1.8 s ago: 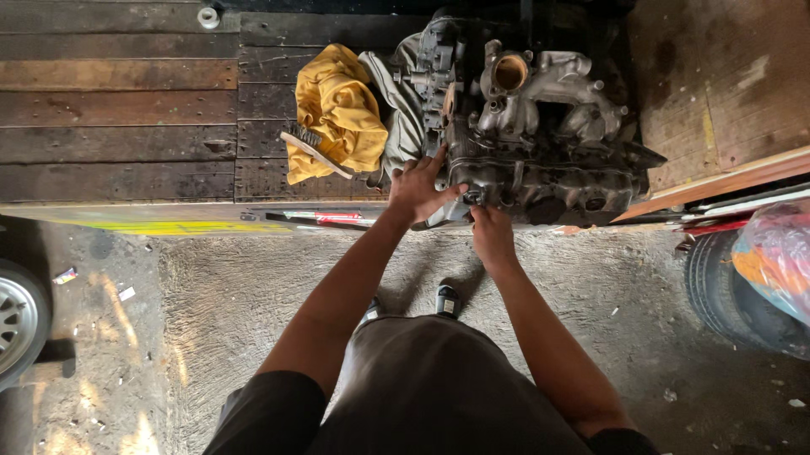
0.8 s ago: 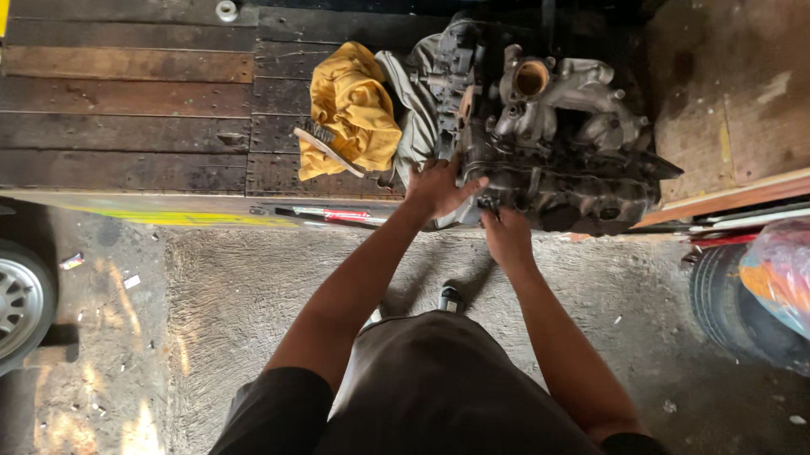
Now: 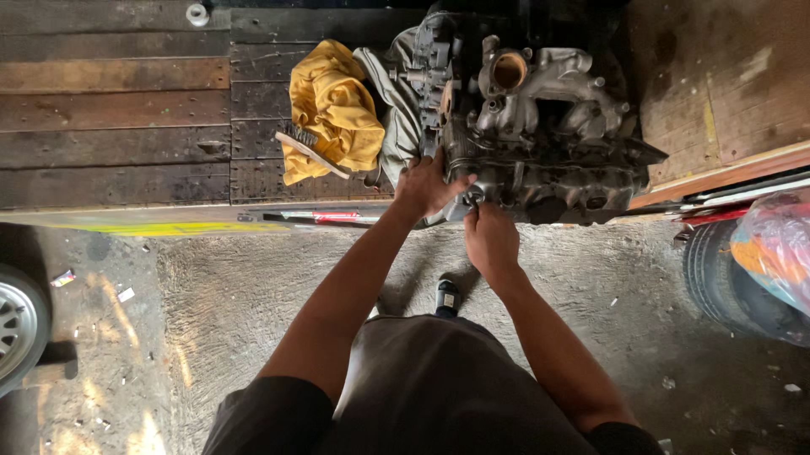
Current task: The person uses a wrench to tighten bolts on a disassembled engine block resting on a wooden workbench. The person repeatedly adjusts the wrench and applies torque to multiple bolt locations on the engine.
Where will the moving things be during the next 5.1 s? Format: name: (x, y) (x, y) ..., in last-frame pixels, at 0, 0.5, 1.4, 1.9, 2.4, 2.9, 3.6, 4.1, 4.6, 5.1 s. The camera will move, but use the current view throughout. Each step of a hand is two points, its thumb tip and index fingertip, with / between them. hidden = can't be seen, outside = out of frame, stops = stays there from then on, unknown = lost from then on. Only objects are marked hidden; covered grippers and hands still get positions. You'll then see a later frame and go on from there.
metal wrench: (476, 205) (476, 206) (468, 209) (466, 209) (466, 209) (465, 218) (465, 214) (471, 206) (474, 206) (467, 223)
left hand: (477, 177)/(438, 144) (476, 178)/(436, 144) (462, 218)/(478, 175) (458, 217)/(471, 172) (457, 215)/(468, 172) (460, 218)/(464, 167) (462, 217)/(462, 168) (464, 212)/(461, 168) (461, 217)/(461, 171) (460, 219)/(459, 170)
right hand: (473, 209)/(478, 219) (471, 209)/(476, 214) (463, 214)/(476, 219) (456, 211)/(475, 216) (461, 216)/(473, 219) (465, 199)/(463, 214) (466, 203)/(464, 218) (465, 201)/(465, 213) (469, 204)/(465, 211) (472, 209)/(471, 227)

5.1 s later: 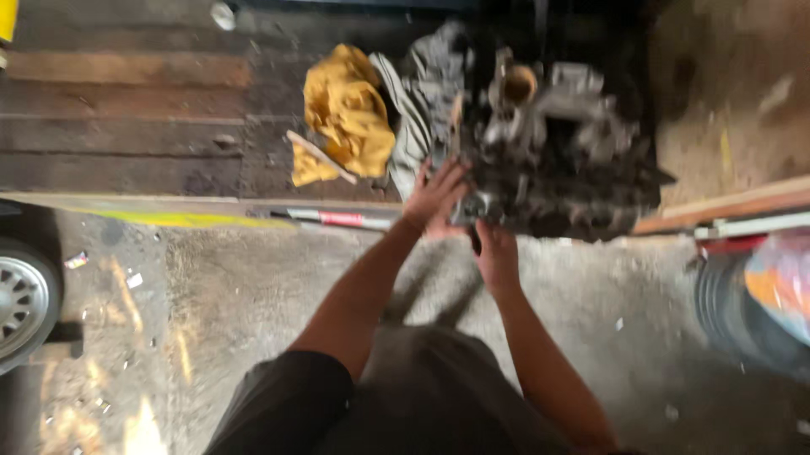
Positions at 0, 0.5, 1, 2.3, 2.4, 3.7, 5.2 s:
metal wrench: (475, 238) (475, 236) (479, 222) (506, 215) (506, 214) (478, 221) (487, 221)
right hand: (480, 225)/(478, 242) (478, 225)/(475, 236) (472, 222)/(478, 238) (494, 206)/(499, 229) (492, 206)/(494, 228) (472, 219)/(472, 225) (467, 225)/(483, 217)

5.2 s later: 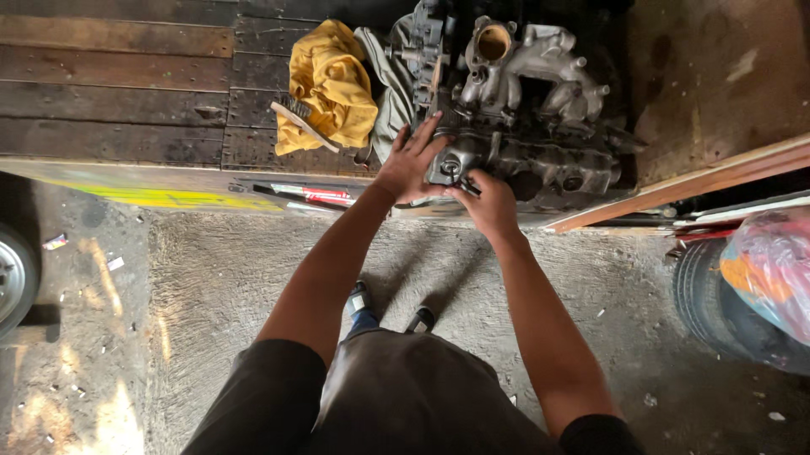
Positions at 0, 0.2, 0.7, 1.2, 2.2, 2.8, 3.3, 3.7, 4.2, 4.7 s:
metal wrench: (467, 185) (470, 181) (455, 188) (451, 193) (475, 184) (462, 186) (452, 200) (472, 190) (470, 186) (460, 189)
left hand: (452, 194)/(451, 137) (454, 194)/(452, 135) (446, 194)/(448, 134) (446, 194)/(453, 137) (459, 197)/(452, 137) (450, 193)/(434, 116) (452, 192)/(436, 117) (454, 197)/(445, 121) stops
right hand: (447, 188)/(463, 181) (448, 185)/(462, 176) (450, 185)/(449, 195) (453, 181)/(449, 196) (457, 190)/(474, 177) (441, 191)/(454, 191) (454, 183)/(450, 194) (456, 192)/(465, 188) (451, 185)/(464, 185) (453, 172)/(458, 192)

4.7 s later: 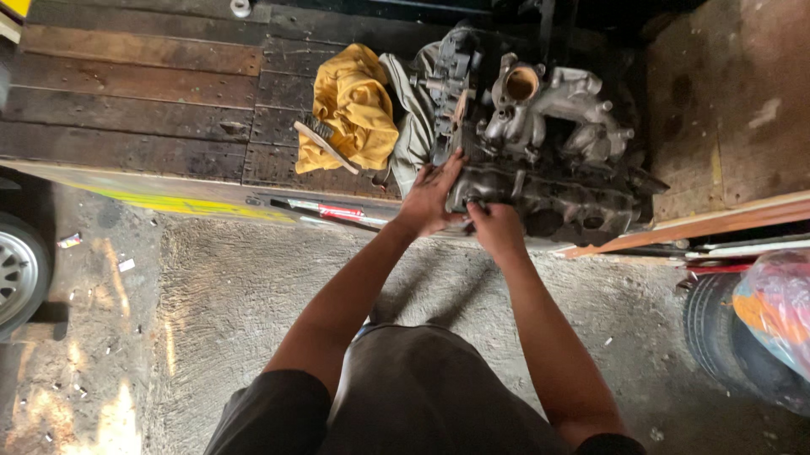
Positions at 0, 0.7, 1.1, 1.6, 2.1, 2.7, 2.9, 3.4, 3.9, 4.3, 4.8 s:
metal wrench: (475, 220) (479, 207) (478, 222) (475, 223) (475, 226) (480, 238) (482, 237) (482, 237) (475, 230) stops

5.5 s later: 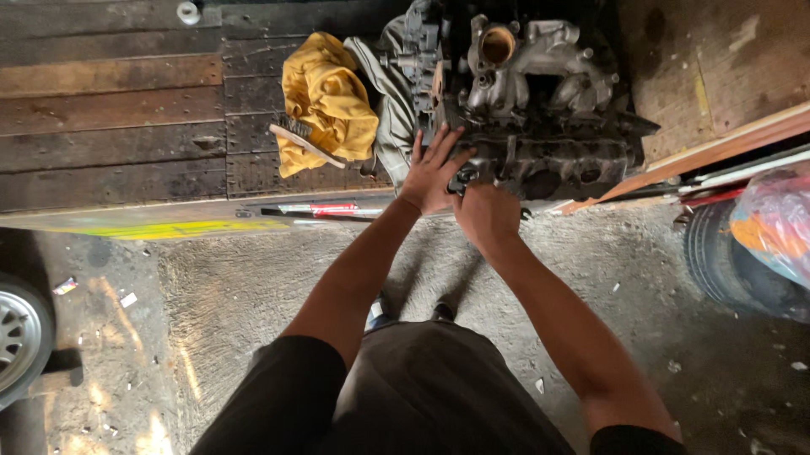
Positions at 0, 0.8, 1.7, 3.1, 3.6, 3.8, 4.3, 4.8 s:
metal wrench: (491, 200) (463, 189) (483, 176) (483, 187) (472, 187) (473, 190) (467, 188) (461, 189)
right hand: (454, 195)/(476, 200) (454, 186)/(468, 185) (467, 177)/(472, 173) (464, 186)/(479, 182) (456, 184)/(469, 185) (455, 188)/(467, 183) stops

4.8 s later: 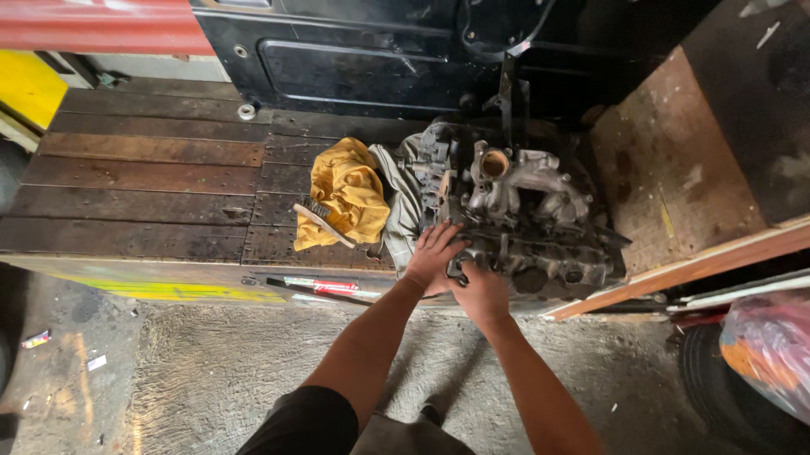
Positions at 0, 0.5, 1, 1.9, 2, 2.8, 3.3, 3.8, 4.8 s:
metal wrench: (459, 276) (461, 277) (462, 277) (460, 293) (460, 294) (457, 268) (457, 268) (459, 269) (479, 266)
left hand: (462, 280)/(467, 241) (462, 278)/(469, 240) (461, 282)/(466, 241) (458, 274)/(454, 230) stops
right hand: (449, 276)/(463, 273) (449, 276)/(463, 275) (450, 279)/(466, 274) (457, 264)/(456, 279) (457, 263)/(456, 278) (449, 271)/(464, 278) (449, 268)/(466, 276) (450, 270)/(466, 278) (468, 268)/(474, 272)

